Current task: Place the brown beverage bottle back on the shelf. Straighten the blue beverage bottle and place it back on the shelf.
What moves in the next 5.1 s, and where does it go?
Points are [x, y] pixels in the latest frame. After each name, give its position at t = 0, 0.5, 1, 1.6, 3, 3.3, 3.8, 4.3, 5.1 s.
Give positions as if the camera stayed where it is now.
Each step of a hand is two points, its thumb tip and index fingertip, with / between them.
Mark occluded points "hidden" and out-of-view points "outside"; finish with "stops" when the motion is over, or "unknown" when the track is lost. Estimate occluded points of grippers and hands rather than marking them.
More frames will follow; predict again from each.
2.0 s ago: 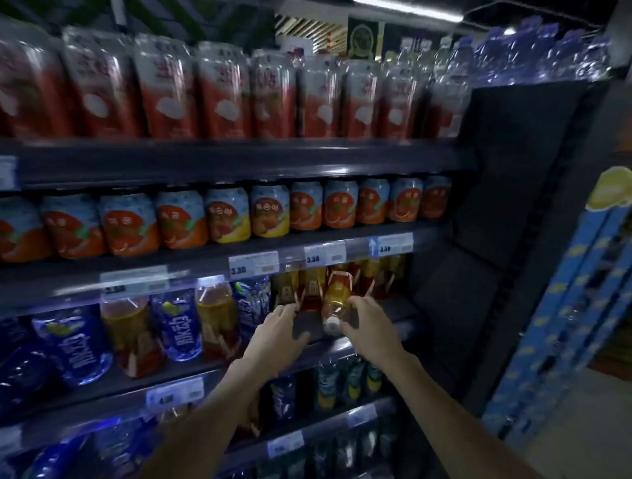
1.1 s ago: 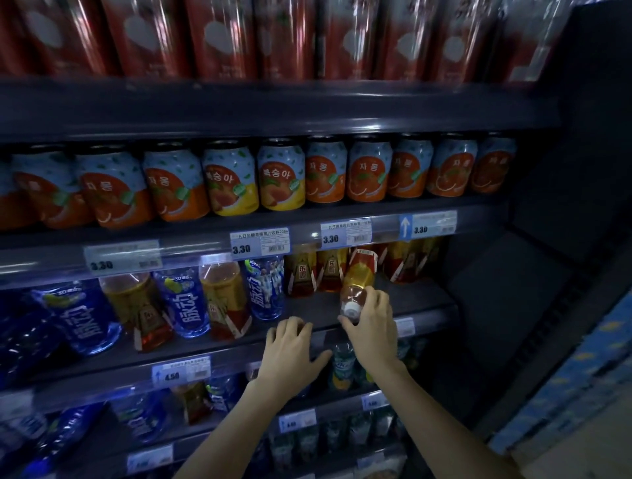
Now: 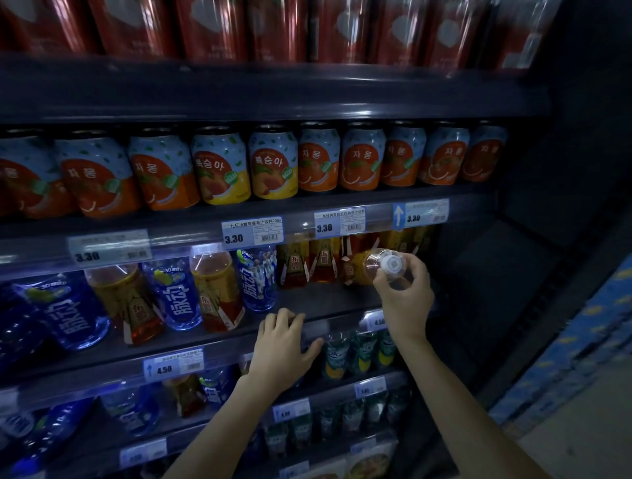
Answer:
brown beverage bottle: [371, 267] [369, 259] [377, 258] [364, 257] [364, 252] [361, 251] stops
left hand: [320, 338]/[301, 312] [319, 339]/[300, 316] [317, 341]/[300, 314] [316, 342]/[300, 314] [320, 333]/[302, 314] [320, 331]/[301, 314] [319, 330]/[301, 313] [291, 335]/[271, 311] outside
right hand: [379, 274]/[393, 257] [379, 254]/[400, 239] [359, 260]/[396, 247] [349, 254]/[379, 243] [351, 268]/[378, 259] [352, 265]/[375, 252] [352, 264]/[375, 249] [304, 289]/[326, 267] [64, 409]/[104, 362]

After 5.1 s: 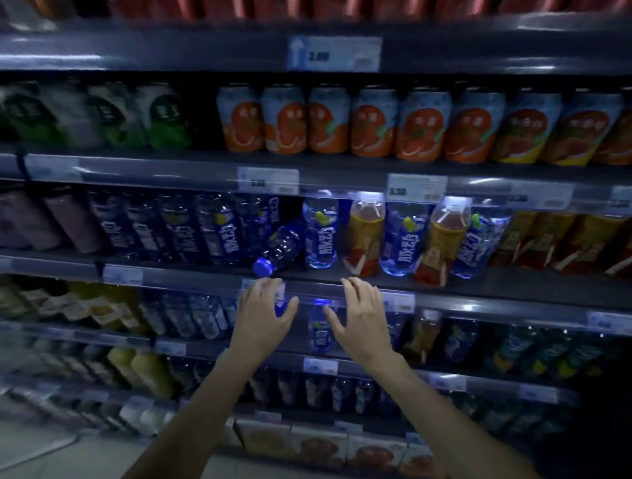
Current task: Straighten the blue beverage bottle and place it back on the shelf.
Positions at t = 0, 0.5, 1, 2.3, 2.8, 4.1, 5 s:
blue beverage bottle: [281, 248] [281, 248] [281, 247] [261, 238] [262, 232] [283, 230] [289, 231]
left hand: [294, 297]/[280, 278] [270, 283]/[259, 264] [278, 274]/[263, 259] [258, 230]/[243, 221] [262, 210]/[248, 202] [292, 242]/[262, 223] [290, 250]/[272, 234]

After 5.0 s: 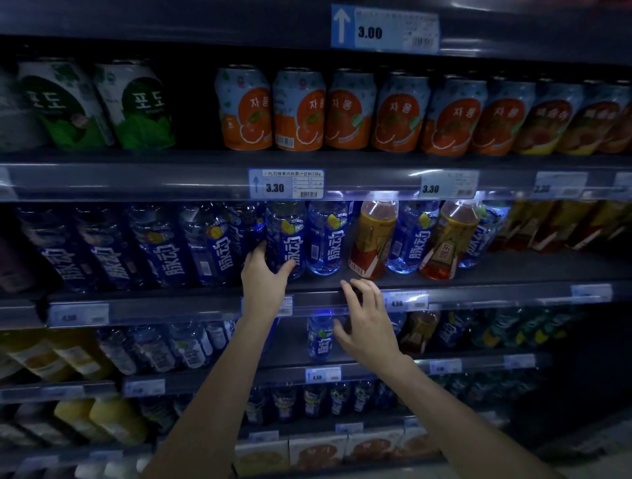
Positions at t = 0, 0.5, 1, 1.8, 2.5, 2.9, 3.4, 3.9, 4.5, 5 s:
blue beverage bottle: [261, 333] [261, 333] [261, 333] [258, 333] [256, 340] [251, 342] [249, 338] [264, 329] [264, 330] [275, 331]
left hand: [292, 259]/[267, 242] [272, 313]/[255, 297] [255, 374]/[236, 359] [256, 362]/[240, 356] [255, 363]/[240, 356] [253, 348]/[236, 340] [261, 334]/[243, 326] [276, 331]/[254, 317] [269, 348]/[253, 332] [280, 348]/[267, 332]
right hand: [335, 319]/[347, 285] [312, 338]/[328, 301] [276, 385]/[294, 352] [282, 386]/[301, 357] [284, 384]/[301, 358] [285, 385]/[302, 360] stops

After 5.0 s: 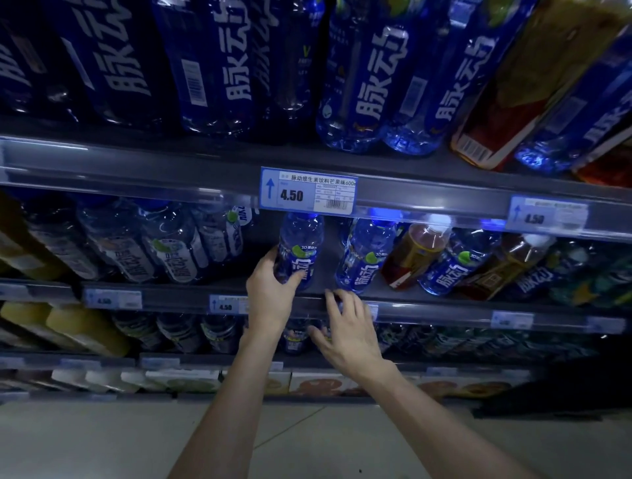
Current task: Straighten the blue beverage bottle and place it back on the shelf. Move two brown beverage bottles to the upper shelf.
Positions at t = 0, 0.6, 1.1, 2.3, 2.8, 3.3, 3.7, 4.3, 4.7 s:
brown beverage bottle: [417, 252] [417, 252] [417, 252] [413, 254] [415, 259] [474, 284] [628, 289] outside outside
brown beverage bottle: [506, 266] [506, 266] [506, 266] [495, 263] [515, 267] [576, 300] outside outside outside
left hand: [304, 271]/[287, 248] [343, 290]/[333, 280] [440, 281]/[413, 258] [430, 259]/[397, 244] [436, 273]/[397, 257] [493, 317]/[455, 283] outside/[618, 289] outside outside
right hand: [311, 322]/[328, 289] [373, 308]/[392, 283] [465, 300]/[490, 280] [472, 269]/[501, 266] [483, 278]/[513, 276] [534, 324]/[575, 304] outside outside outside

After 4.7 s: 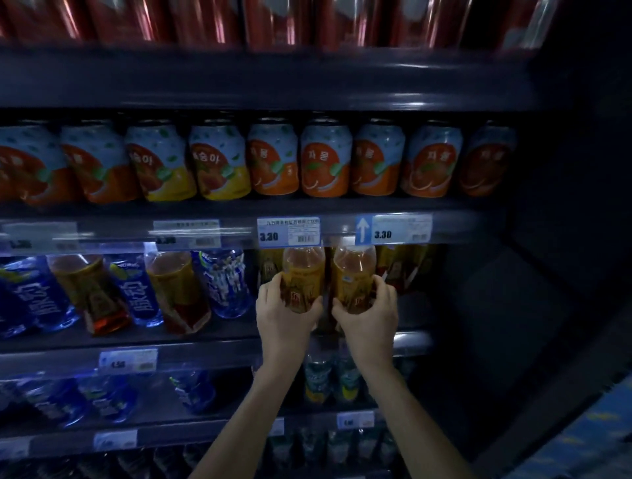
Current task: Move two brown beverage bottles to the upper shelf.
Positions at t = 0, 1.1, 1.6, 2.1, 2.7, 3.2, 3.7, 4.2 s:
brown beverage bottle: [302, 278] [318, 281] [375, 279] [379, 279] stops
brown beverage bottle: [354, 278] [362, 282] [416, 279] stops
brown beverage bottle: [89, 292] [89, 292] [89, 292] [89, 292] [89, 292] [89, 292] [90, 286] [101, 283]
left hand: [318, 299]/[287, 275] [333, 307]/[303, 288] [388, 303]/[359, 290] [394, 306]/[360, 287] [294, 316]/[267, 295] [119, 321]/[94, 306] [106, 308]/[70, 292] [123, 297]/[80, 282]
right hand: [334, 299]/[369, 274] [342, 307]/[377, 291] [395, 304]/[430, 293] [400, 305]/[439, 293] [318, 324]/[344, 306] [163, 330]/[194, 307] [156, 315]/[200, 298] [163, 307]/[205, 293]

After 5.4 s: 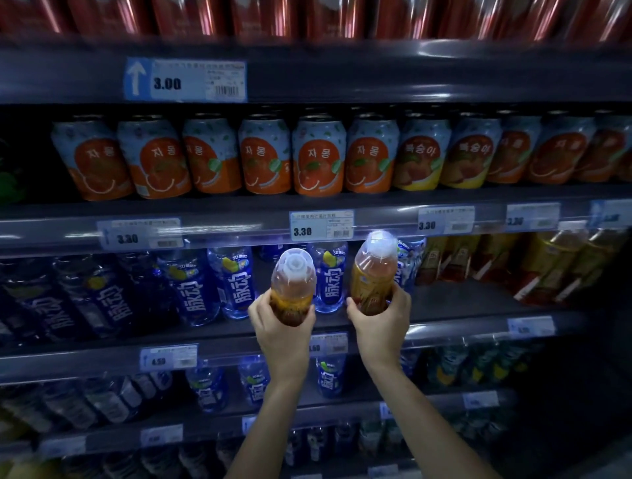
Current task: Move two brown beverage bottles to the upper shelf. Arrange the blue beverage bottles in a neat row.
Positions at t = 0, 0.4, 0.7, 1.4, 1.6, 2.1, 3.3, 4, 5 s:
brown beverage bottle: [292, 288] [312, 299] [376, 307] [459, 271] [456, 265] [449, 265] [463, 266] [467, 270] [467, 270]
brown beverage bottle: [373, 275] [392, 290] [454, 296] [528, 267] [511, 263] [503, 262] [518, 263] [520, 265] hidden
left hand: [313, 309]/[276, 291] [333, 322]/[300, 301] [399, 337]/[366, 307] [491, 293]/[454, 274] [489, 283]/[453, 270] [485, 282]/[436, 266] [491, 286]/[452, 273] [424, 302]/[391, 285] [207, 289]/[168, 285]
right hand: [348, 297]/[382, 283] [365, 313]/[399, 290] [421, 318]/[456, 298] [496, 290]/[523, 269] [483, 286]/[509, 265] [478, 282]/[511, 264] [493, 286]/[522, 277] [439, 307]/[462, 294] [221, 291]/[250, 265]

